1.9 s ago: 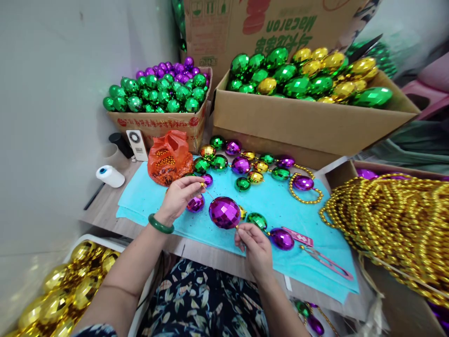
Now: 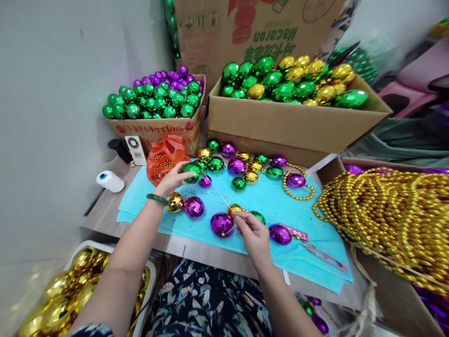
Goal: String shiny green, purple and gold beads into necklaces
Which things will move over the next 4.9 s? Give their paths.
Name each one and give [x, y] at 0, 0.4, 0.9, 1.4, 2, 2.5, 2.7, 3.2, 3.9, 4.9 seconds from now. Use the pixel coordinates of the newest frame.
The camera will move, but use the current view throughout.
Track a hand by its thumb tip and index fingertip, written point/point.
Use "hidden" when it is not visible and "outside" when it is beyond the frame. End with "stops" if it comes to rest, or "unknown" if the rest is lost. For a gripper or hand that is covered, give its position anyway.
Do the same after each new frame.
large green faceted bead: [193, 172] [192, 172] [200, 186] [211, 207] [207, 205] [211, 209] [211, 209] [213, 211] [211, 209] [232, 245]
long threaded beading needle: [220, 195] [221, 198] [223, 207] [236, 219] [233, 219] [235, 220] [235, 220] [235, 222] [234, 221] hidden
left hand: [195, 174]/[192, 163] [192, 176]/[190, 161] [204, 198]/[191, 168] [219, 230]/[209, 187] [215, 224]/[206, 188] [218, 230]/[210, 190] [218, 229]/[209, 190] [217, 233]/[211, 191] [217, 228]/[209, 189] [236, 286]/[232, 214]
right hand: [235, 216]/[233, 216] [237, 219]/[233, 219] [235, 219]/[231, 219] [236, 220]/[234, 220] [237, 221]/[236, 219] [237, 222]/[235, 221] [237, 222]/[235, 221] [238, 222]/[236, 222] [236, 224]/[234, 223] [240, 225]/[238, 227]

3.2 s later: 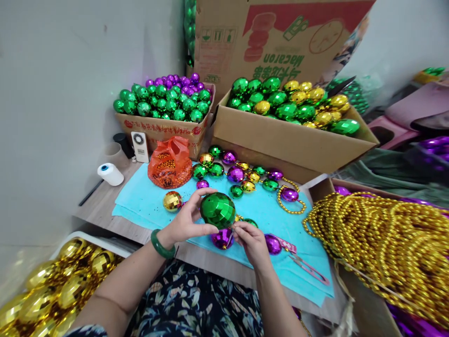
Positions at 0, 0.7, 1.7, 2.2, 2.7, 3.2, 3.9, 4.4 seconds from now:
large green faceted bead: [217, 212] [216, 210] [234, 244] [219, 211] [208, 207] [218, 200] [218, 223] [210, 210]
long threaded beading needle: [232, 227] [230, 225] hidden hidden hidden [210, 153] [351, 248] [372, 283]
left hand: [217, 234]/[215, 194] [218, 229]/[213, 192] [233, 285]/[234, 217] [219, 224]/[217, 195] [207, 176]/[209, 180] [217, 185]/[215, 162] [217, 231]/[221, 215] [208, 218]/[211, 203]
right hand: [234, 227]/[232, 227] [232, 228]/[230, 227] [237, 230]/[234, 231] [228, 225]/[228, 229] [228, 200]/[226, 191] [219, 184]/[219, 185] [317, 267]/[312, 265] [356, 310]/[350, 302]

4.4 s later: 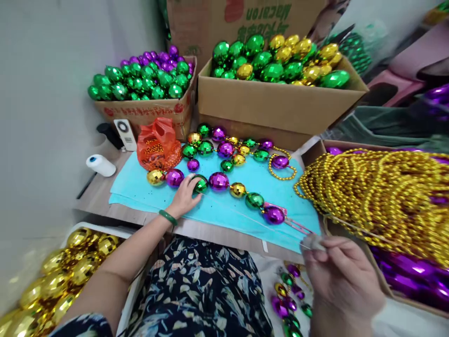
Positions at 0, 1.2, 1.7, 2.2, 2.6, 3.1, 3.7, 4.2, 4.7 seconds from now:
long threaded beading needle: [344, 220] [227, 195] [216, 192] [201, 187] [199, 190] [200, 191] [200, 191] [202, 191] [194, 194]
small gold spacer bead: hidden hidden hidden [175, 164] [178, 168] [177, 167] [177, 169] [202, 189] [210, 209]
right hand: [328, 244]/[324, 240] [232, 211]/[229, 211] [223, 210]/[221, 211] [218, 210]/[214, 208] [216, 210]/[212, 209] [217, 211]/[213, 210] [216, 211]/[213, 210] [215, 209]/[212, 211] [212, 212]/[210, 215]

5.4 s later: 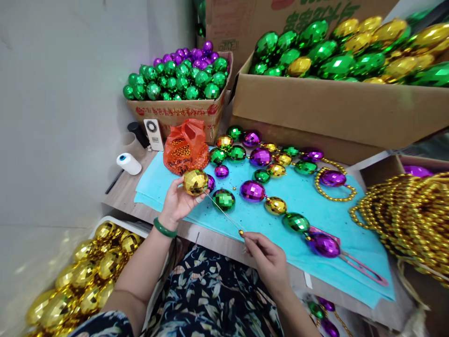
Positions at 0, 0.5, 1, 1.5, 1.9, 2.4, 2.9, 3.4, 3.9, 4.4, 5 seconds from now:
large gold faceted bead: [196, 183] [219, 204] [221, 205] [226, 209] [228, 211] [221, 204] [221, 211] [224, 215] [223, 212] [220, 212] [214, 204]
long threaded beading needle: [224, 213] [238, 221] [241, 224] [243, 226] [244, 227] [238, 222] [240, 227] [242, 227] [241, 227] [240, 226] [235, 219]
small gold spacer bead: [241, 232] [246, 228] [249, 231] [251, 232] [252, 233] [249, 230] [249, 233] [249, 232] [248, 232] [248, 231] [248, 228]
left hand: [187, 177]/[199, 176] [219, 222]/[213, 187] [219, 225]/[214, 189] [222, 230]/[218, 190] [222, 233]/[220, 191] [212, 210]/[213, 185] [215, 222]/[217, 191] [219, 235]/[221, 195] [215, 230]/[217, 192] [214, 226]/[214, 190] [208, 207]/[207, 185]
right hand: [247, 239]/[241, 238] [249, 232]/[245, 232] [252, 233]/[248, 235] [253, 235]/[250, 237] [254, 235]/[251, 237] [253, 234]/[248, 233] [251, 234]/[249, 238] [251, 233]/[250, 236] stops

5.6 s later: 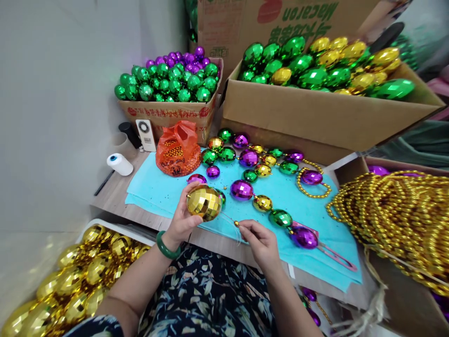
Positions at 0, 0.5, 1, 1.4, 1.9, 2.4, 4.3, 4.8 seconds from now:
large gold faceted bead: [204, 203] [209, 212] [203, 198] [204, 201] [201, 197] [209, 210] [211, 201] [210, 206]
long threaded beading needle: [227, 216] [233, 221] [224, 216] [225, 216] [224, 215] [228, 221] hidden [327, 247]
left hand: [200, 218]/[196, 184] [202, 234]/[208, 190] [192, 200]/[199, 182] [191, 206]/[204, 181] [190, 203]/[202, 180] [198, 226]/[208, 190] [213, 212]/[223, 208] [177, 147]/[180, 147]

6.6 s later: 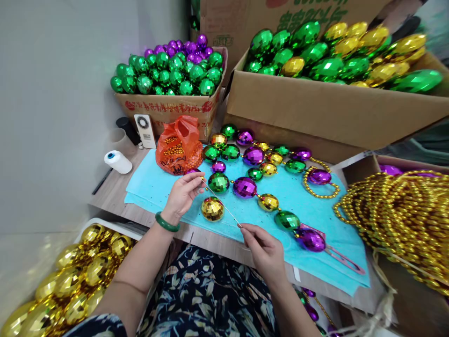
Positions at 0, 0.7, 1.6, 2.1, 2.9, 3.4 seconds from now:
large purple faceted bead: [193, 174] [193, 174] [200, 177] [201, 178] [217, 194] [217, 197]
long threaded beading needle: [222, 204] [224, 201] [225, 202] [230, 205] [238, 219] [234, 216]
small gold spacer bead: [203, 180] [236, 219] [243, 221] [250, 224] [246, 224] [242, 224]
left hand: [202, 179]/[203, 174] [208, 185]/[205, 167] [204, 188]/[198, 166] [204, 189]/[200, 168] [207, 203]/[230, 207] [210, 198]/[208, 177]
right hand: [242, 229]/[237, 227] [242, 226]/[236, 224] [247, 228]/[242, 226] [254, 231]/[249, 228] [249, 228]/[244, 228] [246, 228]/[240, 227]

